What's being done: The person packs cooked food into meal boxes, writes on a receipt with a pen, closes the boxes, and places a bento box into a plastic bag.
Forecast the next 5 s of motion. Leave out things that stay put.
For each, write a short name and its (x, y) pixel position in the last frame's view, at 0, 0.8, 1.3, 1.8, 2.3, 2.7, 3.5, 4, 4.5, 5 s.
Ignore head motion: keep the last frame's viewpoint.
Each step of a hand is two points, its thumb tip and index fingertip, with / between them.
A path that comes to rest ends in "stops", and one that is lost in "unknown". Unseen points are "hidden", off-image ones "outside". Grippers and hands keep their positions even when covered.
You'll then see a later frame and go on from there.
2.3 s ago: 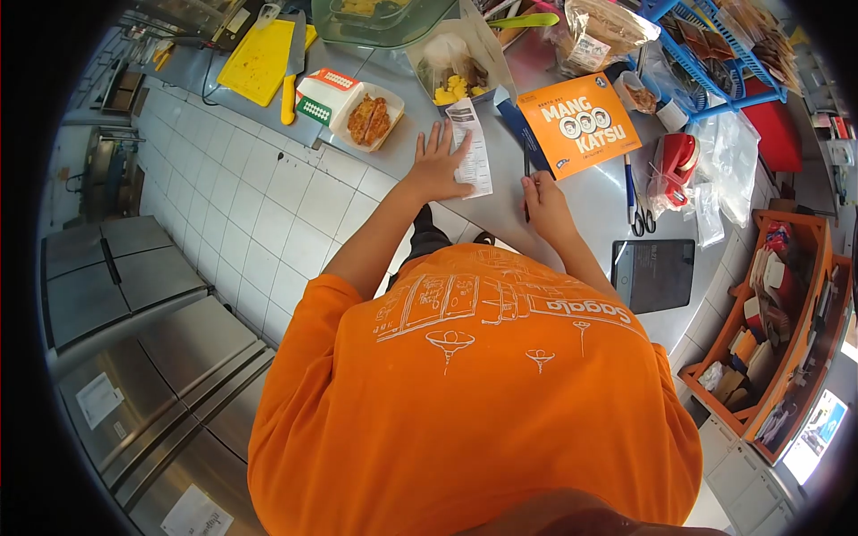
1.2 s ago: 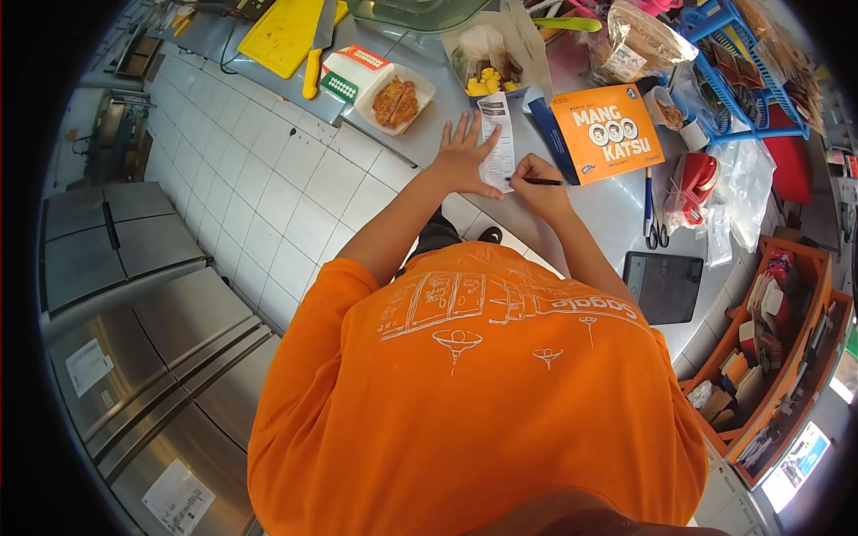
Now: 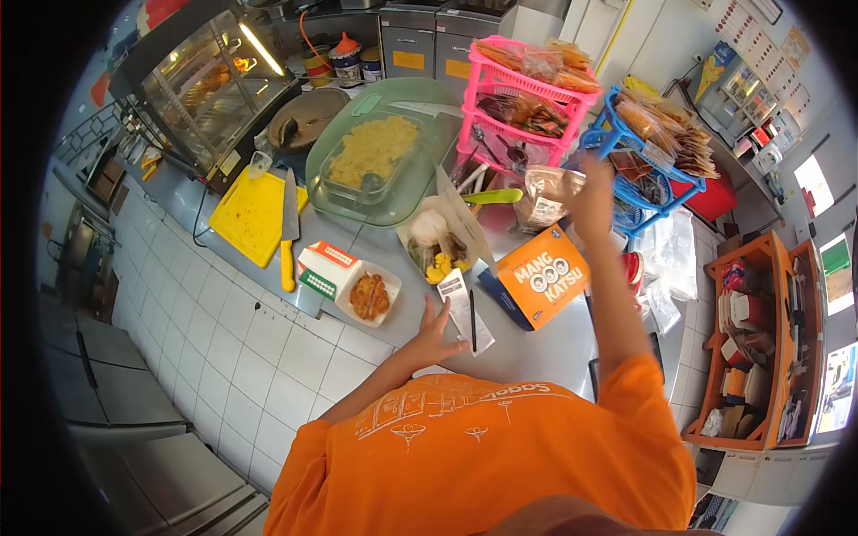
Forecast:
small white clamshell box with fried chicken: (350, 284) (350, 284) (350, 284) (350, 284) (343, 280) (353, 274) (364, 303) (364, 303) (364, 304) (367, 289)
red sauce packet: hidden (588, 69) (564, 54) (363, 270) (361, 284) (358, 287) hidden hidden hidden hidden
left hand: (466, 348)/(443, 298) (305, 314)/(317, 296) (303, 301)/(317, 289) (304, 285)/(313, 290) (322, 263)/(310, 261) (319, 264)/(321, 233) (341, 311)/(343, 309) (334, 296)/(345, 316) (339, 315)/(344, 331) (344, 294)/(355, 297)
right hand: (564, 179)/(568, 164) (592, 69)/(592, 69) (572, 33)/(578, 40) (368, 279)/(373, 269) (358, 291)/(370, 283) (361, 248)/(368, 238) (376, 313)/(387, 308) (380, 308)/(375, 319) (378, 319)/(377, 328) (384, 300)/(385, 305)

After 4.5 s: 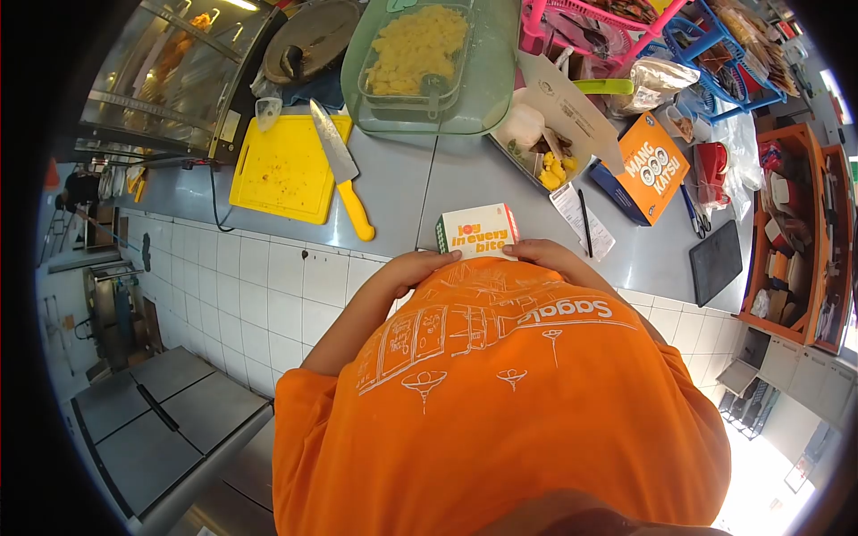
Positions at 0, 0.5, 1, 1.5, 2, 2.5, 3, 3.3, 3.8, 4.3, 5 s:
small white clamshell box with fried chicken: (477, 232) (474, 213) (474, 202) (470, 193) stops
clear plastic bag: hidden hidden hidden hidden hidden hidden hidden (727, 124) (734, 122) (837, 163) (833, 227)
left hand: (456, 255)/(460, 269) (449, 226)/(459, 225) (455, 219)/(453, 193) (466, 202)/(420, 181) (712, 209)/(712, 171) (755, 159)/(760, 130) (728, 97)/(713, 96) (733, 101)/(718, 99) (738, 113)/(723, 108) (742, 158)/(729, 121) (790, 193)/(792, 204)
right hand: (506, 248)/(500, 255) (501, 221)/(497, 225) (492, 221)/(501, 199) (597, 240)/(586, 245) (765, 199)/(756, 200) (773, 146)/(765, 143) (737, 137)/(737, 130) (736, 115)/(734, 113) (742, 116)/(740, 119) unknown

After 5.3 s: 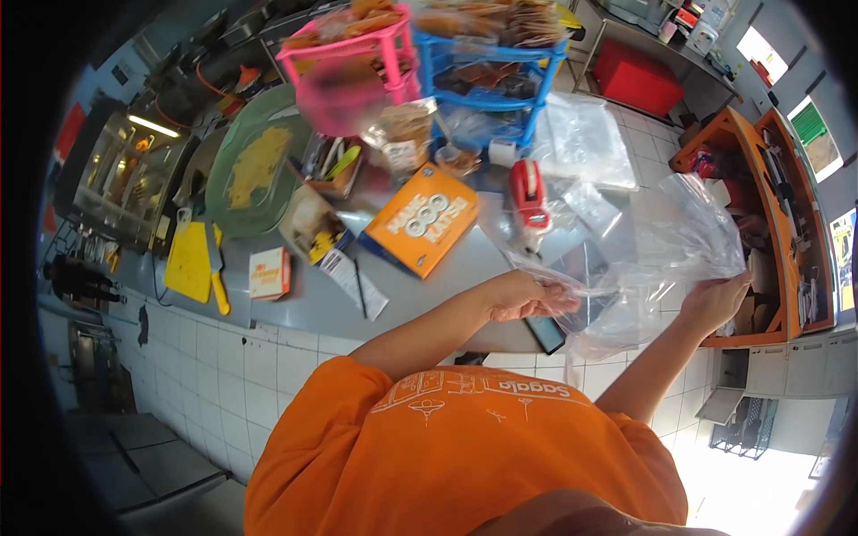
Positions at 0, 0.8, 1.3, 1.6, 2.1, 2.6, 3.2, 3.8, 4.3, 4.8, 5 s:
clear plastic bag: (637, 268) (367, 381) (365, 425) (329, 417) (333, 440) (358, 379) (359, 411) (444, 326) (462, 298) stops
left hand: (562, 288)/(570, 295) (308, 385)/(303, 385) (270, 412)/(270, 409) (232, 389)/(236, 376) (328, 415)/(320, 383) (277, 351)/(293, 343) (264, 375)/(288, 372) (379, 309)/(378, 338) (394, 294)/(392, 327) (396, 301)/(400, 330) (395, 293)/(399, 320)
right hand: (734, 268)/(742, 269) (446, 374)/(456, 380) (478, 402)/(475, 395) (475, 435)/(465, 427) (335, 440)/(333, 422) (455, 412)/(458, 394) (478, 420)/(494, 400) (502, 324)/(508, 307) (468, 167)/(468, 172) (463, 134)/(471, 123) (495, 162)/(496, 154)

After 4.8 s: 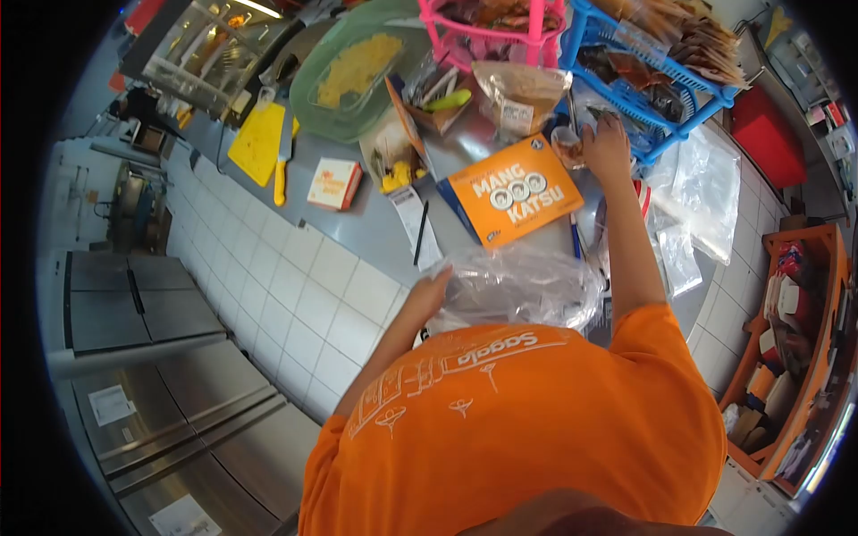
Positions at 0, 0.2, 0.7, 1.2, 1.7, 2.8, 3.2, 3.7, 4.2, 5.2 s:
clear plastic bag: (516, 291) (516, 291) (518, 287) (517, 289) (517, 291) (514, 290) (519, 290) (517, 291) (515, 292) (531, 279)
small plastic cup with brown contents: (568, 147) (568, 147) (568, 147) (568, 147) (578, 161) (596, 184) (598, 180) (616, 146) (645, 86) hidden
left hand: (450, 268)/(442, 293) (452, 262)/(446, 285) (456, 272)/(441, 282) (454, 274)/(446, 286) (465, 273)/(451, 273) (458, 275)/(450, 271) (460, 274)/(454, 273) (461, 274)/(455, 271) (468, 293)/(433, 265) (494, 311)/(502, 278)
right hand: (590, 125)/(603, 116) (612, 178)/(616, 168) (603, 128)/(620, 110) (619, 128)/(622, 120) (571, 171)/(591, 131) (583, 142)/(585, 116) (602, 178)/(604, 177) (661, 14)/(668, 13) (663, 91)/(661, 59) (543, 308)/(540, 276)

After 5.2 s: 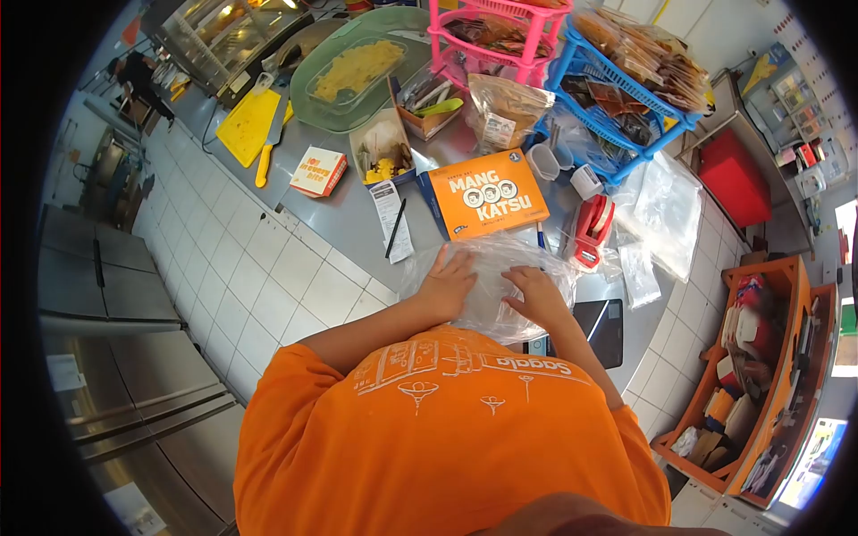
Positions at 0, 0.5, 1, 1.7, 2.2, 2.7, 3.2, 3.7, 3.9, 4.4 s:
orange Mang Katsu bento box: (485, 196) (485, 196) (485, 196) (485, 196) (485, 196) (489, 192) (479, 313) (471, 313) (471, 317) (487, 279)
clear plastic bag: (496, 284) (472, 296) (472, 296) (485, 296) (486, 295) (483, 287) (489, 278) (468, 274) (450, 267) (469, 284)
left hand: (461, 305)/(471, 274) (429, 271)/(438, 261) (336, 241)/(345, 237) (426, 279)/(407, 250) (427, 255)/(405, 225) (460, 196)/(462, 201) (396, 279)/(394, 282) (386, 277)/(387, 271) (373, 251)/(368, 250) (408, 339)/(410, 333)
right hand: (508, 306)/(507, 274) (473, 190)/(469, 186) (453, 133)/(455, 128) (523, 269)/(516, 256) (504, 264)/(510, 242) (530, 185)/(530, 200) (537, 310)/(520, 316) (520, 310)/(511, 316) (518, 314)/(510, 319) (535, 292)/(521, 292)

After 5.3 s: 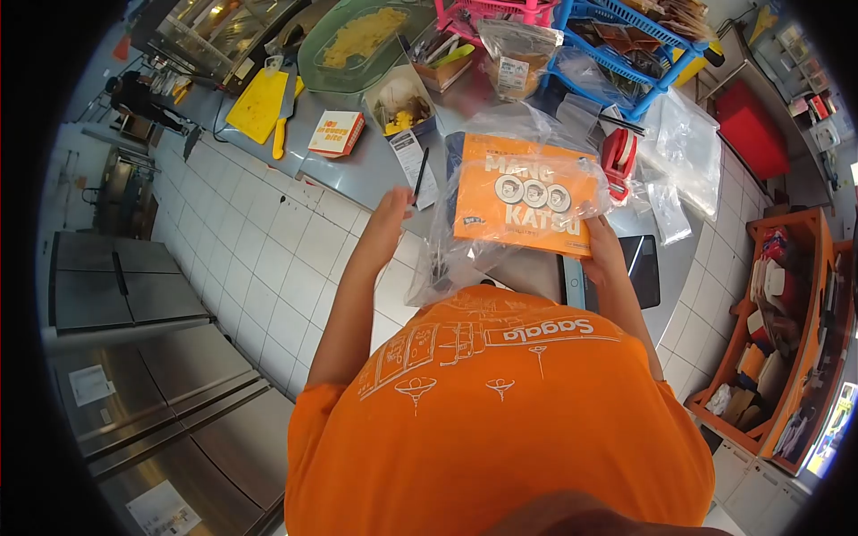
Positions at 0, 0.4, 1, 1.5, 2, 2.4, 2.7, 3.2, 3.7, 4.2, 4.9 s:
orange Mang Katsu bento box: (524, 194) (520, 198) (504, 203) (512, 197) (536, 171) (512, 158) (510, 152) (500, 196) (505, 207) (505, 210) (535, 194)
clear plastic bag: (503, 208) (506, 201) (494, 205) (505, 190) (510, 203) (484, 178) (487, 174) (493, 208) (505, 207) (515, 203) (531, 208)
left hand: (413, 198)/(414, 201) (432, 201)/(435, 221) (421, 226)/(420, 219) (449, 194)/(445, 200) (439, 284)/(430, 282) (488, 237)/(481, 208) (477, 213)/(487, 222) (470, 237)/(468, 242) (483, 237)/(489, 243) (493, 249)/(497, 256) (460, 288)/(464, 287)
right hand: (586, 205)/(574, 204) (584, 214)/(568, 212) (568, 215)/(558, 216) (572, 215)/(558, 216) (595, 204)/(579, 201) (570, 193)/(548, 191) (566, 181)/(546, 178) (545, 205)/(551, 212) (497, 180)/(510, 158) (498, 181)/(513, 175) (538, 163)/(536, 152)

